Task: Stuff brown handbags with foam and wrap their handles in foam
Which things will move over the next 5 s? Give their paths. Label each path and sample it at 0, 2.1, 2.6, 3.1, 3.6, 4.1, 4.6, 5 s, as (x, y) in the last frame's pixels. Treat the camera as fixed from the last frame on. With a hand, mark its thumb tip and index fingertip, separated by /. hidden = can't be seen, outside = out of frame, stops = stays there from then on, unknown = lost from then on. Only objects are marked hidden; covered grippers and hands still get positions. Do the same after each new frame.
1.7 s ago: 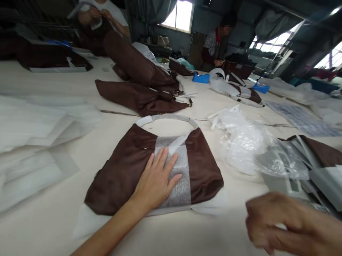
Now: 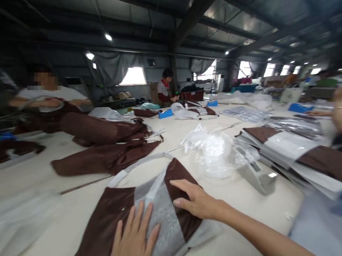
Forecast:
piece of clear tape: hidden hidden (277, 175) (270, 214) (144, 208) (136, 197) (137, 219) (143, 204)
left hand: (151, 231)/(152, 209) (160, 226)/(153, 207) unknown
right hand: (176, 203)/(170, 183) (285, 196)/(294, 199) (282, 174)/(283, 181) (267, 214)/(283, 231) (153, 208)/(154, 210) (134, 198)/(143, 197) (140, 222)/(148, 219) (151, 200)/(151, 200)

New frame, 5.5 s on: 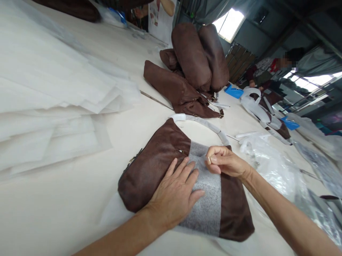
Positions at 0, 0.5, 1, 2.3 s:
piece of clear tape: (207, 161) (197, 186) (204, 187) (197, 154)
left hand: (203, 193)/(200, 173) (195, 184)/(199, 176) (196, 185)/(198, 180) (193, 189)/(197, 179)
right hand: (213, 159)/(212, 165) (198, 184)/(202, 192) (207, 187)/(214, 196) (198, 151)/(204, 148)

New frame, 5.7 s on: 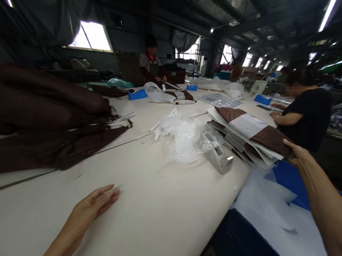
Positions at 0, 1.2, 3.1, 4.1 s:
brown handbag: (83, 148) (83, 148) (83, 148) (95, 154)
left hand: (113, 192)/(113, 188) (175, 141)/(174, 130) (67, 217)/(79, 207) (67, 215)/(79, 208)
right hand: (283, 135)/(280, 137) (195, 157)/(192, 149) (128, 197)/(128, 192) (79, 169)/(84, 167)

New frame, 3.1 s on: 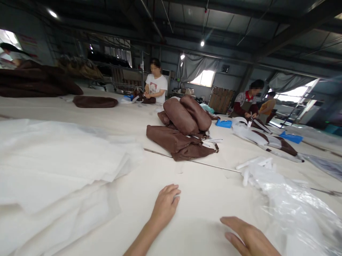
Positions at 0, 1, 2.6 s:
brown handbag: (190, 151) (193, 157) (178, 167)
left hand: (177, 197)/(181, 195) (176, 194)/(180, 195) (164, 164)/(147, 157)
right hand: (227, 233)/(219, 221) (186, 163)/(188, 163) unknown

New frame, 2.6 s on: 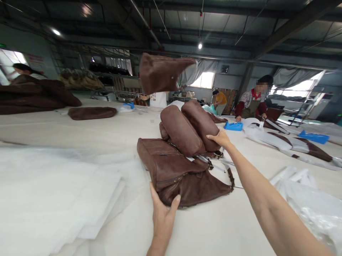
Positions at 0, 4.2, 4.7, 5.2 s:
brown handbag: (190, 188) (200, 193) stops

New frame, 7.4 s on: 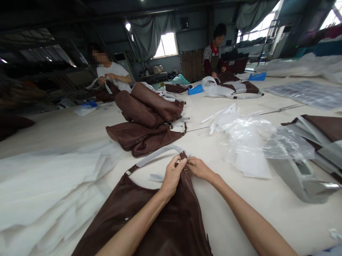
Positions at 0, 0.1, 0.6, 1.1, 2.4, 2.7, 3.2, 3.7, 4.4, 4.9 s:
brown handbag with paper tag: (147, 220) (148, 219) (159, 200) (158, 203) (156, 207) (160, 207) (163, 209) (162, 211) (161, 207) (161, 208)
small white foam sheet: hidden hidden (250, 157) (250, 157) (203, 167) (194, 159) (195, 158) (194, 158) (191, 162) (188, 160)
left hand: (187, 159)/(187, 161) (185, 159)/(185, 161) (205, 160)/(205, 162) (204, 164)/(205, 164) (200, 163)/(203, 161) (200, 163)/(199, 155) (185, 152)/(183, 160) (200, 153)/(197, 151) (196, 155)/(193, 153) (191, 152)/(188, 154)
right hand: (185, 160)/(187, 161) (188, 169)/(190, 174) (206, 199)/(202, 197) (243, 166)/(245, 156) (203, 157)/(202, 163) (198, 159)/(199, 161) (199, 159)/(201, 156) (202, 156)/(202, 156) (196, 156)/(193, 161) (191, 158)/(194, 167)

